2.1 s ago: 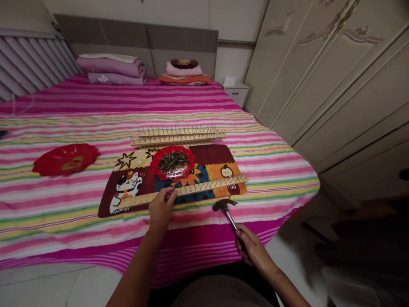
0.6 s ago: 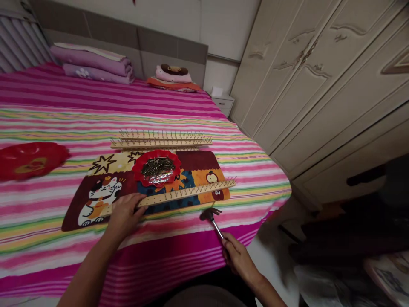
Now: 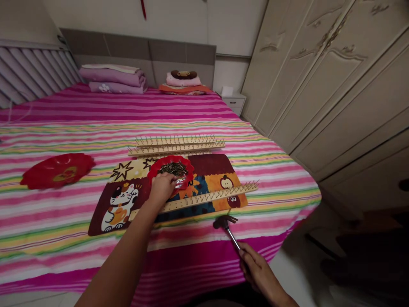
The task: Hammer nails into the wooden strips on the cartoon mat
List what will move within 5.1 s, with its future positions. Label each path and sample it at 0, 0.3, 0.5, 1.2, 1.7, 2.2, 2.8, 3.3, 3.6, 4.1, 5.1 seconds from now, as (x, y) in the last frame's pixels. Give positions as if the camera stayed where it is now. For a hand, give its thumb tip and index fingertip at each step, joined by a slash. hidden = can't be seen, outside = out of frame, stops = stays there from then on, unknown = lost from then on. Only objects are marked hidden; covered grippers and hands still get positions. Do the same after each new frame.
claw hammer: (233, 238) (233, 237) (233, 237) (232, 237) (233, 238) (232, 241) (196, 208) (232, 240) (232, 237) stops
small metal nail: hidden hidden (177, 179) (167, 199) (178, 200) (180, 201) (180, 202) hidden hidden hidden hidden
small metal nail: hidden hidden hidden hidden hidden hidden hidden hidden hidden (178, 176) (179, 201)
left hand: (174, 182)/(175, 181) (177, 181)/(177, 181) (176, 180)/(176, 182) (164, 202)/(166, 195) (179, 198)/(179, 196) (181, 200)/(182, 201) (181, 201)/(182, 204) (170, 189)/(172, 188) (179, 182)/(180, 182) (177, 177)/(178, 179) (181, 202)/(179, 203)
right hand: (238, 249)/(234, 249) (238, 247)/(235, 249) (238, 247)/(235, 248) (238, 247)/(234, 247) (239, 248)/(236, 249) (237, 250)/(231, 247) (205, 217)/(198, 217) (238, 249)/(231, 247) stops

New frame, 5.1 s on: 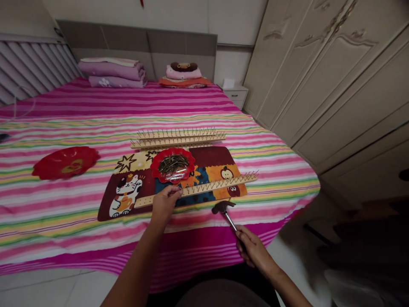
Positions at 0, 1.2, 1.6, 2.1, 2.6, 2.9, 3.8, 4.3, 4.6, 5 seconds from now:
claw hammer: (231, 223) (214, 210) (231, 221) (230, 221) (229, 221) (229, 221) (229, 221) (200, 196) (199, 200) (228, 224)
small metal nail: hidden hidden hidden (178, 170) (168, 178) (171, 186) (178, 190) (178, 192) (178, 192) hidden
left hand: (183, 191)/(181, 192) (182, 195)/(184, 195) (175, 177)/(177, 177) (177, 172)/(177, 174) (170, 181)/(168, 176) (170, 188)/(170, 183) (178, 190)/(177, 191) (178, 192)/(178, 193) (177, 193)/(178, 194) (172, 179)/(173, 178)
right hand: (236, 231)/(232, 230) (222, 221)/(214, 219) (235, 229)/(231, 230) (235, 228)/(231, 228) (235, 229)/(231, 228) (234, 229)/(230, 228) (235, 230)/(231, 229) (206, 207)/(200, 207) (209, 212)/(202, 211) (234, 231)/(229, 234)

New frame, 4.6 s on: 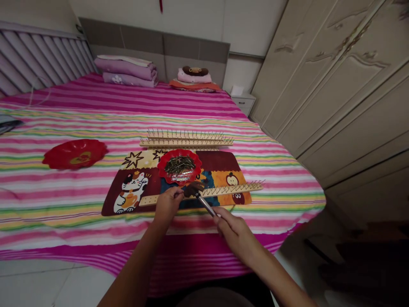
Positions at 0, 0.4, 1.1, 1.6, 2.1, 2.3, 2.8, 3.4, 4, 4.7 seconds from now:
claw hammer: (206, 205) (232, 231) (231, 229) (231, 230) (230, 229) (230, 229) (217, 220) (225, 226) (231, 229) (230, 228)
small metal nail: hidden hidden (185, 171) (176, 182) (182, 193) (182, 193) (183, 196) (183, 196) hidden hidden
left hand: (182, 194)/(183, 196) (178, 181)/(179, 180) (185, 173)/(185, 175) (179, 180)/(176, 179) (185, 193)/(181, 194) (184, 194)/(181, 194) (183, 198)/(184, 198) (181, 197)/(183, 196) (175, 177)/(175, 177) (176, 176)/(172, 173)
right hand: (216, 218)/(208, 216) (237, 240)/(232, 242) (237, 237)/(232, 237) (237, 237)/(232, 238) (236, 238)/(232, 237) (236, 237)/(232, 238) (224, 231)/(216, 230) (232, 236)/(226, 238) (237, 236)/(232, 237) (237, 236)/(232, 238)

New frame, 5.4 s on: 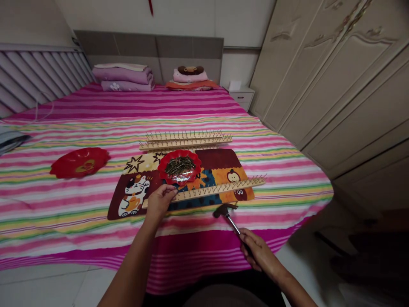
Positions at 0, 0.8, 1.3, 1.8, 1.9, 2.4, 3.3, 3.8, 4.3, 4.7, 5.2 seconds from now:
claw hammer: (233, 225) (192, 199) (231, 229) stops
small metal nail: hidden hidden hidden hidden (180, 173) (171, 174) (174, 209) (174, 209) (172, 214) (172, 214) (176, 219)
left hand: (179, 190)/(175, 189) (178, 194)/(179, 196) (174, 183)/(176, 181) (178, 178)/(180, 178) (178, 178)/(179, 178) (171, 175)/(170, 171) (156, 184)/(164, 184) (163, 181)/(163, 178) (170, 219)/(173, 218) (171, 221)/(172, 222) (172, 231)/(172, 232)
right hand: (240, 233)/(238, 236) (199, 206)/(193, 207) (237, 237)/(233, 239) (239, 233)/(236, 236) stops

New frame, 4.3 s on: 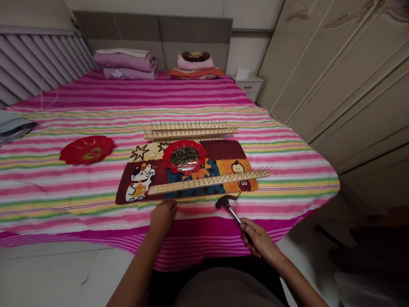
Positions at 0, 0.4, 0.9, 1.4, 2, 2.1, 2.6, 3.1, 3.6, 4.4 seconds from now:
claw hammer: (235, 216) (234, 216) (235, 215) (235, 216) (235, 216) (231, 216) (198, 193) (238, 215) stops
small metal nail: (176, 201) (177, 202) (181, 205) (180, 184) (183, 185) (182, 185) (181, 187) hidden hidden hidden
small metal nail: hidden hidden hidden hidden hidden hidden hidden hidden (180, 164) (169, 175)
left hand: (175, 206)/(177, 206) (175, 208)/(176, 209) (177, 217)/(177, 218) (182, 184)/(178, 184) (182, 186)/(182, 186) (182, 186)/(183, 186) (181, 188)/(183, 189) (177, 177)/(178, 175) (180, 166)/(179, 168) (171, 176)/(168, 174)
right hand: (241, 223)/(237, 224) (240, 222)/(236, 224) (240, 222)/(236, 223) (241, 222)/(237, 224) (239, 224)/(235, 225) (236, 224)/(231, 223) (208, 202)/(202, 205) (245, 224)/(240, 224) stops

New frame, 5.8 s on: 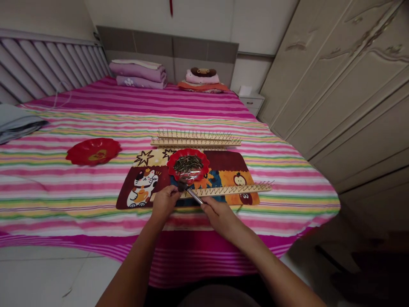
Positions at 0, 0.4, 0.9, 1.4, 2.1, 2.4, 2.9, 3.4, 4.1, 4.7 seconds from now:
claw hammer: (196, 197) (231, 229) (237, 228) (237, 228) (237, 227) (237, 227) (237, 228) (236, 227) (236, 228) (218, 219)
small metal nail: hidden hidden hidden hidden hidden (184, 169) (184, 165) (173, 187) (174, 190) (175, 192)
left hand: (180, 192)/(179, 196) (176, 186)/(177, 185) (183, 172)/(182, 174) (179, 161)/(178, 159) (181, 172)/(181, 173) (182, 172)/(183, 175) (183, 168)/(183, 169) (174, 187)/(173, 184) (175, 188)/(173, 186) (175, 191)/(176, 191)
right hand: (204, 205)/(197, 206) (239, 238)/(232, 239) (244, 235)/(241, 240) (244, 235)/(240, 239) (244, 235)/(241, 240) (244, 235)/(241, 240) (243, 235)/(242, 240) (243, 235)/(240, 239) (242, 236)/(240, 240) (225, 228)/(220, 232)

